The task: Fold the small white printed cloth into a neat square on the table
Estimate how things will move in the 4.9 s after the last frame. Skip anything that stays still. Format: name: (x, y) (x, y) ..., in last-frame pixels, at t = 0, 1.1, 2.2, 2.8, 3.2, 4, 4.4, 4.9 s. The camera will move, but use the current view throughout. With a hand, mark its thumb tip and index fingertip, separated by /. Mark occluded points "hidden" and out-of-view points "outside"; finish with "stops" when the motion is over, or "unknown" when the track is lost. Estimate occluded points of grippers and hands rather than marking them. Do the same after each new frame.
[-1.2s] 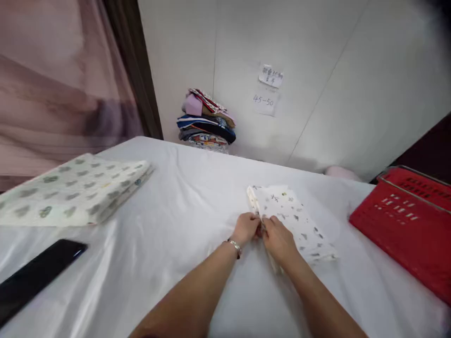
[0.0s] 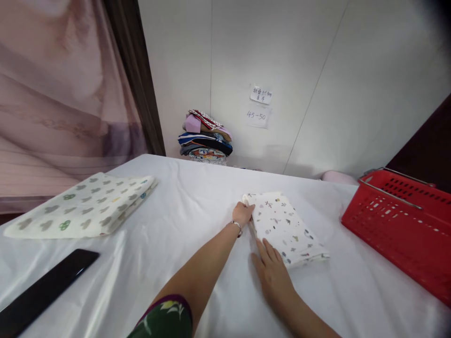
left hand: (253, 205)/(247, 207) (250, 215)/(248, 211) (259, 224)/(262, 221) (259, 221)/(262, 221) stops
right hand: (261, 265)/(253, 258) (313, 268)/(302, 249) (283, 240)/(278, 233) (284, 238)/(279, 233) (286, 238)/(278, 235) (284, 240)/(278, 234) stops

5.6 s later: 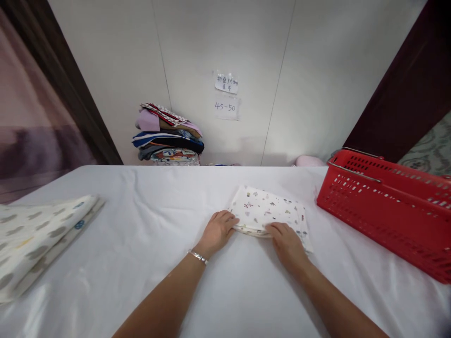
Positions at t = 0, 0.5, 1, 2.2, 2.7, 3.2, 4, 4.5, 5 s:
left hand: (235, 229)/(241, 223) (242, 236)/(245, 231) (231, 221)/(231, 226) (233, 235)/(235, 236) (238, 222)/(233, 219) (228, 225)/(226, 217) (245, 231)/(246, 234) stops
right hand: (278, 237)/(266, 229) (277, 237)/(267, 227) (274, 238)/(268, 230) (244, 237)/(240, 232) (245, 235)/(238, 231) (236, 236)/(227, 232) (318, 245)/(307, 237) (314, 246)/(302, 236) (314, 245)/(302, 236)

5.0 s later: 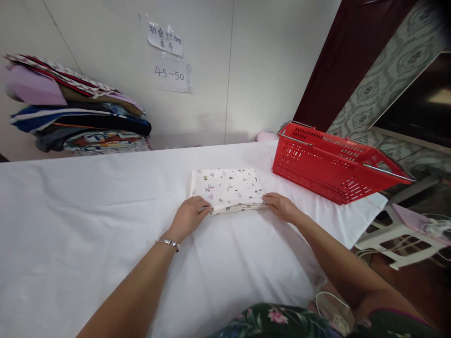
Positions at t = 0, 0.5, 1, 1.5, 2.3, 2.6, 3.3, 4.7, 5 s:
left hand: (210, 208)/(211, 210) (210, 208)/(211, 210) (211, 208)/(211, 211) (211, 208)/(211, 210) (209, 209)/(208, 213) (205, 203)/(205, 209) (211, 185)/(204, 178) (210, 182)/(203, 174) (202, 182)/(195, 175)
right hand: (269, 204)/(261, 200) (269, 200)/(262, 196) (268, 206)/(261, 200) (267, 206)/(260, 199) (276, 206)/(270, 203) (259, 206)/(253, 194) (251, 212)/(247, 199) (234, 180)/(238, 172) (241, 177)/(242, 171)

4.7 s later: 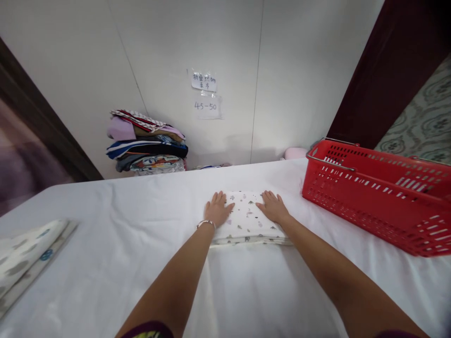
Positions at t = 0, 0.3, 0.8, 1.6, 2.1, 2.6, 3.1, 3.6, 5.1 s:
small white printed cloth: (247, 217) (248, 217) (250, 226) (252, 235) (251, 233) (253, 235) (250, 235) (250, 230) (250, 229)
left hand: (232, 204)/(226, 195) (224, 204)/(219, 196) (223, 235)/(211, 222) (208, 232)/(211, 219) (205, 230)/(211, 223) (211, 240)/(212, 222) (232, 274)/(247, 262) (252, 289)/(257, 273) (252, 285)/(255, 275)
right hand: (257, 204)/(262, 194) (265, 202)/(267, 194) (283, 219)/(283, 204) (250, 293)/(236, 278) (250, 296)/(234, 281) (249, 296)/(234, 280) (267, 281)/(256, 271) (286, 241)/(281, 226) (285, 240)/(277, 231)

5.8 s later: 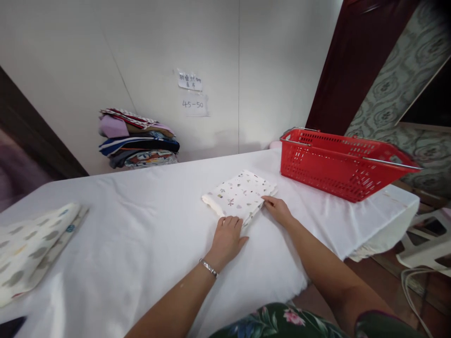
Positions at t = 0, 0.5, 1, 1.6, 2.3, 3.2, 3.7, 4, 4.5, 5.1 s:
small white printed cloth: (240, 196) (240, 196) (240, 196) (242, 197) (244, 196) (245, 195) (272, 184) (263, 197) (212, 198) (209, 207)
left hand: (245, 235)/(245, 223) (238, 233)/(246, 222) (234, 233)/(245, 224) (244, 230)/(242, 217) (243, 228)/(247, 211) (236, 225)/(249, 205) (247, 215)/(256, 179) (239, 212)/(244, 180) (184, 202)/(190, 188) (176, 214)/(178, 204)
right hand: (266, 203)/(262, 198) (280, 186)/(277, 187) (267, 189)/(272, 190) (271, 183)/(271, 182) (273, 181)/(274, 181) (275, 181)/(275, 183) (284, 154)/(285, 157) (270, 150)/(276, 151) (212, 156)/(213, 155) (196, 176)/(196, 178)

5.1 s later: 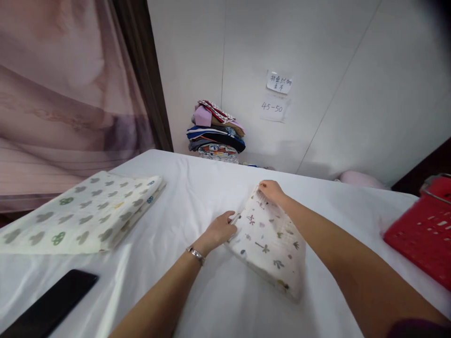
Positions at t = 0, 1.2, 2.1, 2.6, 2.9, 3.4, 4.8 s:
small white printed cloth: (267, 237) (294, 239) (288, 241) (289, 240) (291, 239) (291, 240) (297, 233)
left hand: (233, 230)/(235, 214) (264, 242)/(261, 238) (253, 212)/(256, 206) (253, 204)/(256, 202) (256, 199)/(253, 198) (251, 198)/(253, 202) (253, 199)/(253, 197)
right hand: (260, 188)/(258, 189) (292, 209)/(287, 209) (258, 201)/(256, 204) (263, 200)/(260, 202) (264, 199)/(261, 201) (260, 199)/(258, 200) (279, 295)/(268, 275)

